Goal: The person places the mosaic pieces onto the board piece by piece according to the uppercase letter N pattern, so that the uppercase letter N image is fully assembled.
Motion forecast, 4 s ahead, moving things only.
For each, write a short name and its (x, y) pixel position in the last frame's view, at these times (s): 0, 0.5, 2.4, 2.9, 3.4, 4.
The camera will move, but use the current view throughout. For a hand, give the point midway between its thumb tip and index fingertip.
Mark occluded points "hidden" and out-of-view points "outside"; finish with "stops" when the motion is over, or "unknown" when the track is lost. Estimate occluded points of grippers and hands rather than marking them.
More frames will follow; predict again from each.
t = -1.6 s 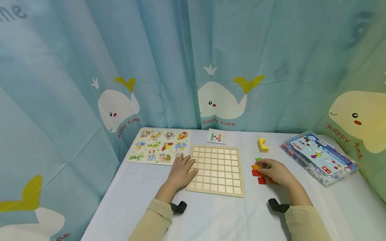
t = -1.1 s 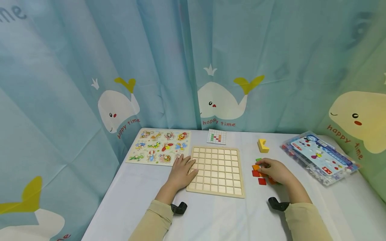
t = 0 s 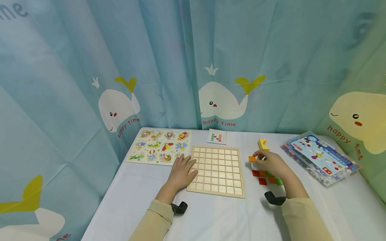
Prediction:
orange square mosaic tile: (252, 159) (237, 154) (222, 161) stops
right hand: (260, 160) (245, 154) (230, 162) (230, 162) (235, 160) (258, 162)

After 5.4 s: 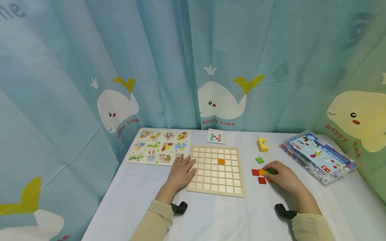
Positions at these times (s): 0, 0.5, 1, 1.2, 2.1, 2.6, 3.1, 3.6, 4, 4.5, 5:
orange square mosaic tile: (262, 172) (262, 171) (263, 170) (264, 168) (248, 160) (231, 163) (223, 166) stops
right hand: (271, 173) (270, 173) (272, 171) (273, 170) (257, 162) (241, 163) (232, 166) stops

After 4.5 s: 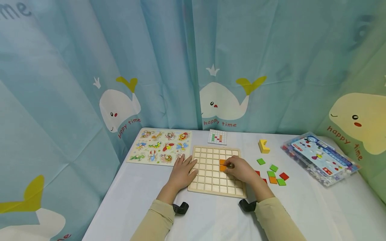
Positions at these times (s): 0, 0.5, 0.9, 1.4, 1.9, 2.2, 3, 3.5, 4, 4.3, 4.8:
right hand: (232, 169) (232, 169) (237, 168) (254, 169) (273, 173) (279, 176) (281, 180) (281, 180) (281, 181) (280, 181) (278, 175)

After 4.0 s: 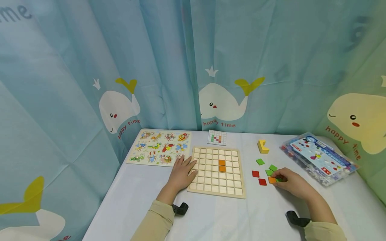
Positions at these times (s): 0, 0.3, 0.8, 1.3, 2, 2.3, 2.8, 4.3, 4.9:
orange square mosaic tile: (272, 180) (272, 180) (270, 173) (251, 170) (231, 170) (226, 171) (223, 174) stops
right hand: (280, 181) (279, 181) (277, 175) (259, 170) (239, 171) (234, 172) (231, 175) (235, 173) (260, 172)

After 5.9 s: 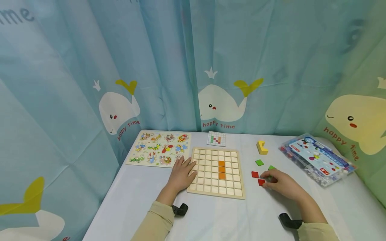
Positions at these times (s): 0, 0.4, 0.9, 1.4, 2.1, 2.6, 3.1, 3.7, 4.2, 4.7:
red square mosaic tile: (261, 182) (261, 182) (261, 182) (262, 180) (248, 173) (233, 173) (226, 176) (223, 180) stops
right hand: (268, 181) (268, 183) (268, 183) (270, 181) (257, 174) (242, 174) (234, 177) (231, 182) stops

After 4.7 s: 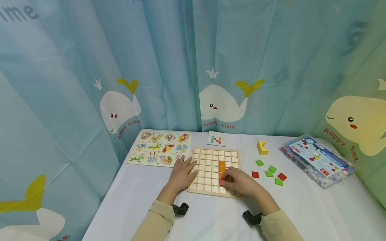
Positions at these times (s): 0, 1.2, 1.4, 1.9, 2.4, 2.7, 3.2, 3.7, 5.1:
red square mosaic tile: (255, 175) (255, 175) (255, 175) (255, 175) (255, 175) (255, 175) (255, 176) (255, 177) (248, 171)
right hand: (230, 183) (234, 180) (239, 176) (260, 172) (265, 174) (265, 176) (263, 177) (263, 177) (257, 173)

